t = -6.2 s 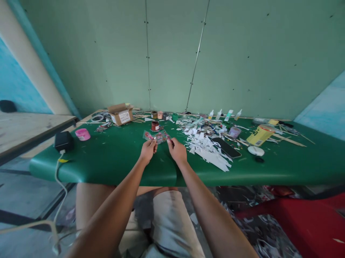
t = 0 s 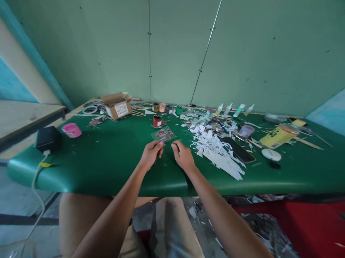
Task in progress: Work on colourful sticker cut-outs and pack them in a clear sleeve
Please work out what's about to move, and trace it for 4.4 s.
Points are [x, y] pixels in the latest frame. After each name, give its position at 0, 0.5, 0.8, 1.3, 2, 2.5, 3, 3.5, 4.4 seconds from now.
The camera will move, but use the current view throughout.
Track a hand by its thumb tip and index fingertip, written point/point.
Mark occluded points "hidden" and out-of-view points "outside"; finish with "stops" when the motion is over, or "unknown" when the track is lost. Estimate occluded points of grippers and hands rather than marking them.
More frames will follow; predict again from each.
left hand: [165, 140]/[164, 146] [165, 142]/[165, 148] [165, 143]/[166, 148] [165, 144]/[166, 149] [166, 144]/[166, 151] [165, 144]/[166, 150] [166, 144]/[166, 151] [167, 146]/[165, 153] [165, 146]/[162, 154]

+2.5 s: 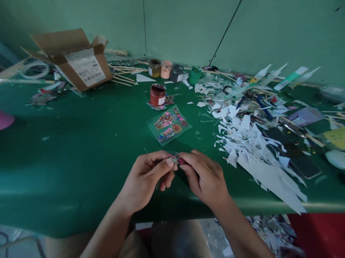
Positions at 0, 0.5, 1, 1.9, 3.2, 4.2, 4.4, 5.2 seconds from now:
colourful sticker strip in clear film: [174, 159] [175, 158] [175, 160] [172, 163] [208, 199] [187, 176] [195, 182] [191, 174]
small dark cutter blade: hidden hidden hidden hidden [248, 200] [229, 188] [225, 186] [211, 195]
left hand: [177, 158]/[177, 170] [178, 159]/[177, 174] [179, 161]/[175, 178] [175, 162]/[170, 181] [229, 172]/[204, 183] [199, 143]/[184, 170] [208, 151]/[188, 176] [198, 178]/[185, 205]
right hand: [184, 163]/[175, 160] [183, 163]/[175, 159] [184, 163]/[173, 161] [181, 162]/[172, 156] [225, 193]/[218, 206] [214, 201]/[200, 220] [214, 185]/[212, 199] [216, 196]/[202, 214]

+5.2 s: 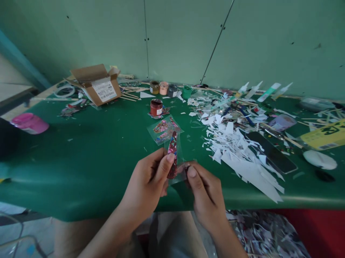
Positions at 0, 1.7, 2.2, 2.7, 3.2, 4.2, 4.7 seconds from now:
colourful sticker strip in clear film: [172, 155] [148, 153] [155, 153] [151, 165] [149, 171] [149, 174] [154, 176]
small dark cutter blade: [186, 169] hidden [192, 158] [188, 152] hidden hidden [203, 174]
left hand: [175, 154]/[168, 175] [164, 153]/[164, 172] [171, 157]/[171, 177] [176, 165]/[172, 180] [170, 164]/[164, 185] [176, 171]/[166, 187] [175, 171]/[172, 191]

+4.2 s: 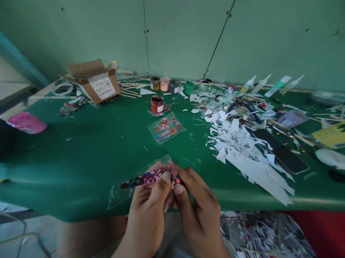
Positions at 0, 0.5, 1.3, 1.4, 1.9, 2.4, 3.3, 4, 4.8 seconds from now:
colourful sticker strip in clear film: [148, 177] [154, 179] outside hidden hidden hidden hidden hidden hidden
small dark cutter blade: hidden [208, 178] outside hidden hidden hidden hidden hidden hidden
left hand: [178, 174]/[167, 192] [177, 173]/[173, 195] outside unknown
right hand: [177, 185]/[168, 163] [187, 175]/[182, 178] outside unknown

